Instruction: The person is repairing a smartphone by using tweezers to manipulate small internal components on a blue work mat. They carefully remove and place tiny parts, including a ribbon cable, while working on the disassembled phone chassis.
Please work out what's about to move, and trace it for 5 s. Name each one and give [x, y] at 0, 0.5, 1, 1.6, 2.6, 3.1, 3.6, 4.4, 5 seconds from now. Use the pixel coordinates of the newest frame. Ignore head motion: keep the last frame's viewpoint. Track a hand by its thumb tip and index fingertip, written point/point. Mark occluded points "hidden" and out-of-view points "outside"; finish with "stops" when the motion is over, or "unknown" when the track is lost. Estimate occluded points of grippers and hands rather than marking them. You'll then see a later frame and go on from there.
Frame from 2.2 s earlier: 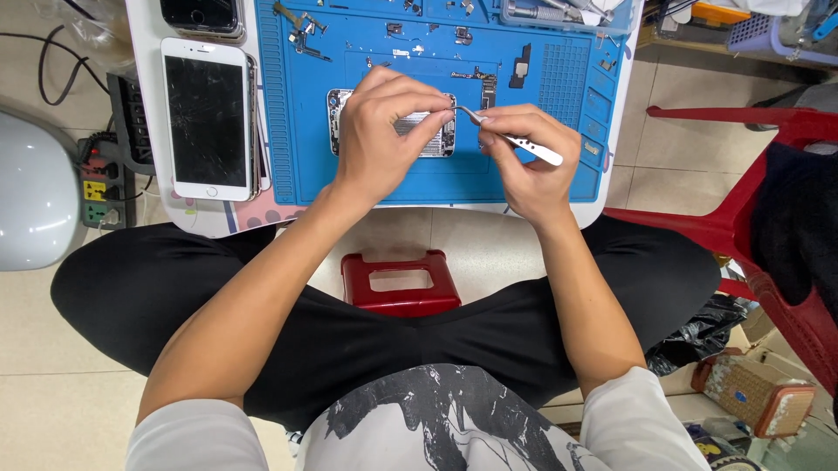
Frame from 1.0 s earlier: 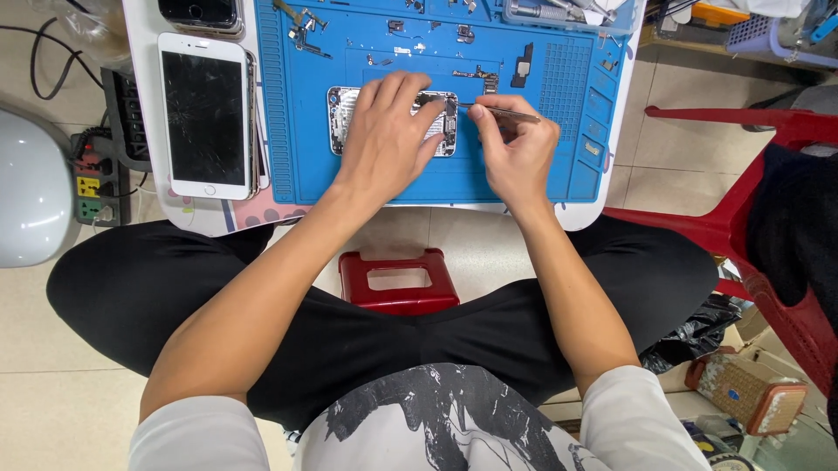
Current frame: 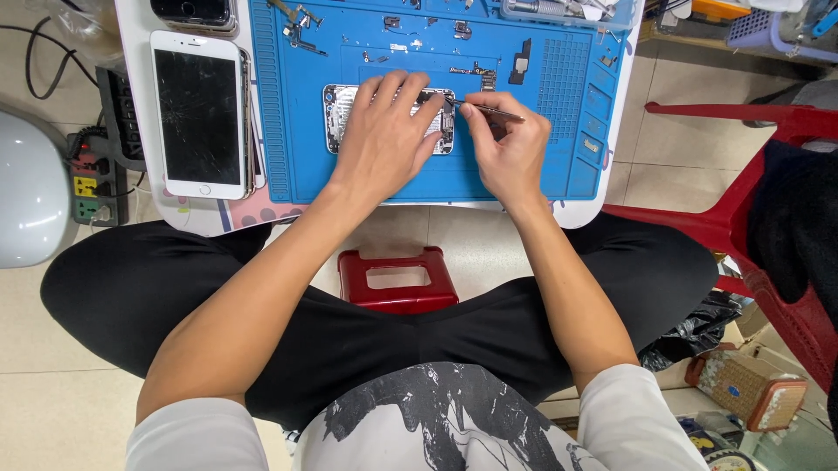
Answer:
curved metal tweezers: [487, 111] [494, 114] [559, 123] [505, 105] [469, 107] [463, 106] [462, 103] stops
right hand: [467, 105]/[465, 102] [476, 108]/[475, 104] [538, 115]/[537, 109] [483, 95]/[476, 87] [477, 99]/[477, 102] [475, 95]/[471, 102] [474, 94]/[470, 101] [482, 101]/[475, 104] [478, 104]/[472, 102]

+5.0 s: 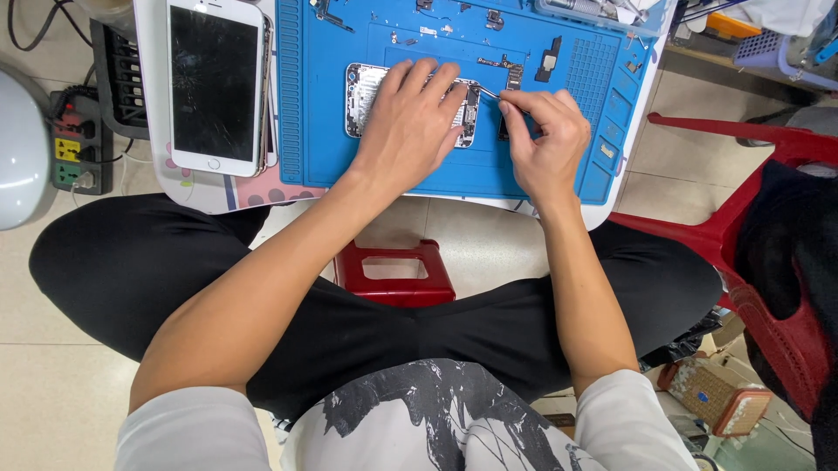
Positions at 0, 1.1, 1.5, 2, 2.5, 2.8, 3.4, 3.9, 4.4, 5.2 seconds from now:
curved metal tweezers: [496, 97] [554, 95] [584, 95] [530, 100] [519, 107] [517, 108] [514, 109] [513, 107] [528, 97] [527, 96]
right hand: [506, 100]/[499, 97] [569, 101]/[547, 77] [567, 86]/[570, 67] [510, 98]/[517, 84] [498, 101]/[493, 100] [497, 100]/[490, 99] [496, 101]/[491, 96] [495, 100]/[489, 97] [506, 91]/[494, 101] [503, 89]/[490, 106]

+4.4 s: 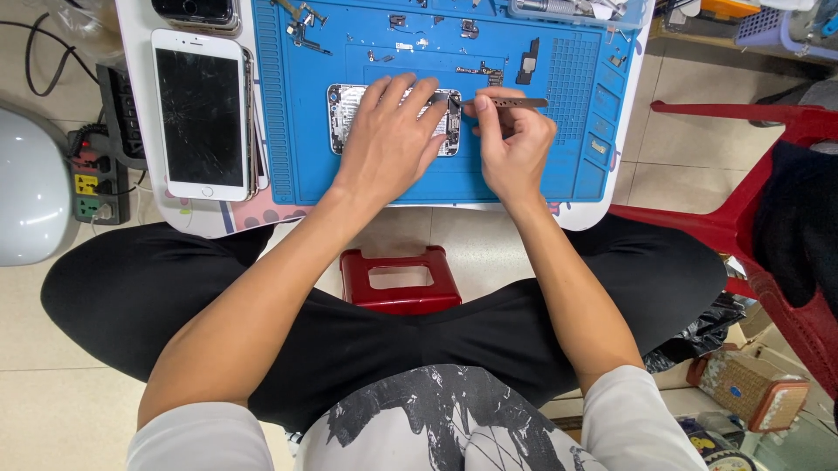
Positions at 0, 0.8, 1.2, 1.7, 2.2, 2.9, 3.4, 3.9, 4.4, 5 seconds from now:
curved metal tweezers: [505, 102] [505, 101] [504, 102] [500, 105] [500, 105] [587, 116] [590, 137] [577, 131] [579, 113] [579, 113]
right hand: [482, 98]/[473, 108] [479, 97]/[470, 114] [482, 97]/[472, 113] [478, 99]/[470, 114] [479, 98]/[470, 111] [570, 104]/[570, 88] [553, 165]/[573, 113] [558, 143]/[570, 104] outside outside

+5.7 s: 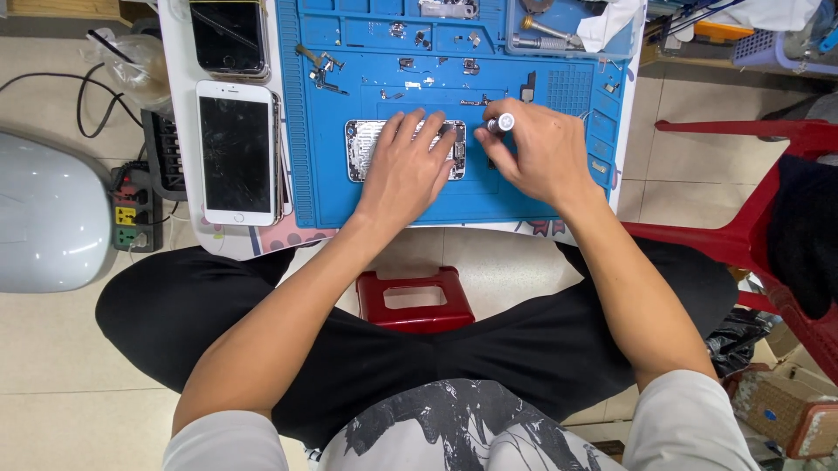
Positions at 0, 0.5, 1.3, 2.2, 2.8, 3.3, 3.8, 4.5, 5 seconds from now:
silver precision screwdriver: [499, 124] [494, 109] [489, 113] [472, 127] [474, 107] hidden hidden [495, 113] [623, 29]
right hand: [484, 127]/[491, 118] [478, 116]/[476, 109] [472, 119]/[472, 110] [441, 113]/[458, 102] [465, 95]/[459, 93] [467, 101]/[456, 85] [463, 97]/[457, 96] [508, 96]/[495, 95] [629, 22]/[626, 17]

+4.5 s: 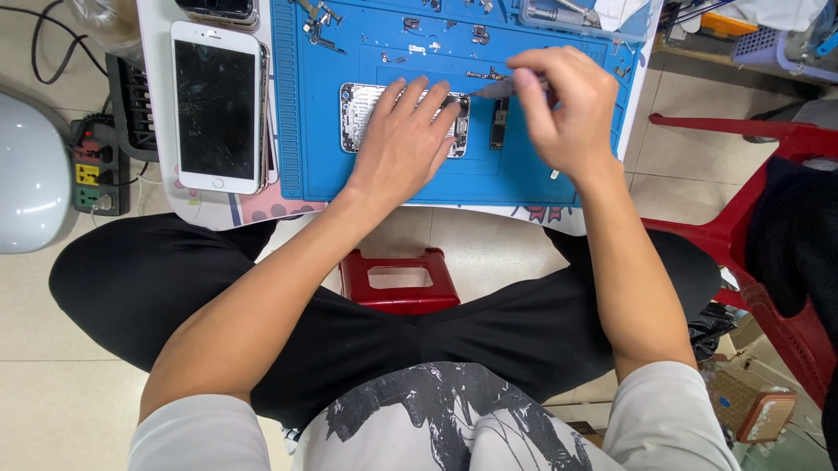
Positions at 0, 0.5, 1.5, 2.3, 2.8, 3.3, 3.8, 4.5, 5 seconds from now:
silver phone chassis: [405, 120] [405, 120] [405, 120] [406, 118] [406, 117] [405, 120] [402, 120] [413, 123] [432, 65]
silver precision screwdriver: [507, 88] [645, 8] hidden hidden hidden hidden hidden hidden hidden
left hand: [454, 137]/[452, 104] [454, 137]/[456, 99] [445, 134]/[431, 105] [438, 143]/[431, 112] [439, 141]/[433, 117] [438, 141]/[431, 118] [401, 152]/[409, 95] [392, 148]/[432, 94] [443, 110]/[328, 0]
right hand: [523, 69]/[509, 67] [653, 1]/outside [585, 68]/[580, 58] [453, 158]/[440, 132] [467, 159]/[455, 140] [491, 128]/[477, 121] [446, 87]/[447, 86] [452, 96]/[454, 100] [488, 86]/[474, 98]

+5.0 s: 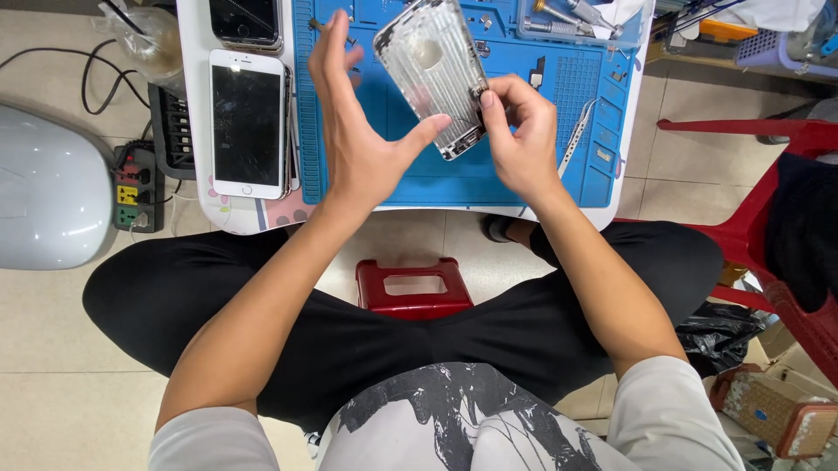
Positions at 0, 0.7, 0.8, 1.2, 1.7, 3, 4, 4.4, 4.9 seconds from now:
silver phone chassis: [436, 76] [457, 93] [455, 92] [451, 109] [431, 132] [420, 115] [426, 116] [439, 114] [442, 112]
left hand: [447, 114]/[343, 24] [444, 145]/[431, 88] [448, 143]/[431, 96] [408, 138]/[428, 104] [396, 139]/[413, 115] [389, 125]/[411, 95] [407, 128]/[411, 106] stops
right hand: [488, 92]/[476, 104] [458, 137]/[455, 162] [456, 136]/[450, 160] [466, 103]/[516, 53] [439, 122]/[413, 101] [430, 115]/[426, 80] [425, 115]/[437, 93] [480, 116]/[526, 53] [574, 128]/[596, 156]

